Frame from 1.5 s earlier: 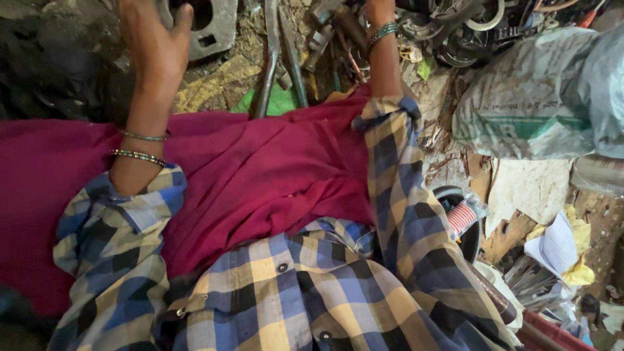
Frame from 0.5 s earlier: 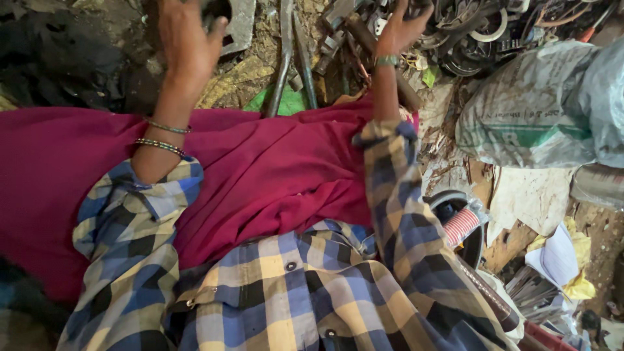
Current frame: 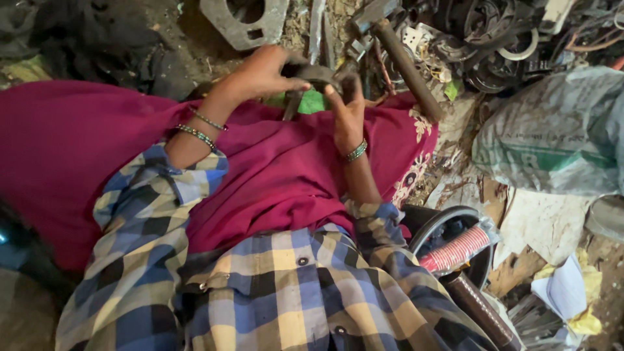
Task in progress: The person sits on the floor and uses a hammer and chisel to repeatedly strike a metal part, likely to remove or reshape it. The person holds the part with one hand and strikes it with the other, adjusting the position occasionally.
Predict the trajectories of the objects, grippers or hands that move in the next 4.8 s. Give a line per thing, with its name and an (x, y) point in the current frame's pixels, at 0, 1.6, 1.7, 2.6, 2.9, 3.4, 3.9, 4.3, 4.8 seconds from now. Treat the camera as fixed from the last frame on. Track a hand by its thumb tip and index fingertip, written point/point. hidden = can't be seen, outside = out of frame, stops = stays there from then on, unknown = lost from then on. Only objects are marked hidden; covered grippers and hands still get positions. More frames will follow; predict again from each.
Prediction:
wooden-handled hammer: (398, 57) (398, 46) (400, 48) (426, 18) (338, 53) (355, 47) (400, 36) (329, 55) (347, 39)
dark round metal part: (314, 75) hidden (272, 19) (269, 8) (265, 3) (278, 11) (273, 9) outside (270, 13)
right hand: (330, 89)/(343, 74) (387, 55)/(409, 42) (393, 60)/(420, 48) (414, 42)/(433, 31) (326, 86)/(334, 78) (331, 72)/(345, 58) (372, 61)/(380, 51) (315, 69)/(325, 68) (324, 50)/(330, 48)

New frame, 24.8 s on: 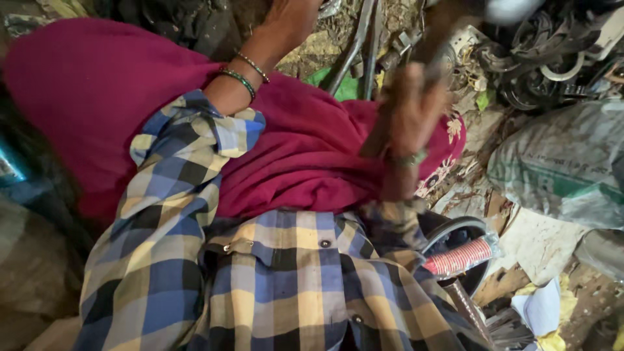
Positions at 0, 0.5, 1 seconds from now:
wooden-handled hammer: (430, 44) (369, 48) (494, 64)
right hand: (415, 70)/(419, 61) (350, 53)/(372, 44) (451, 97)/(456, 70)

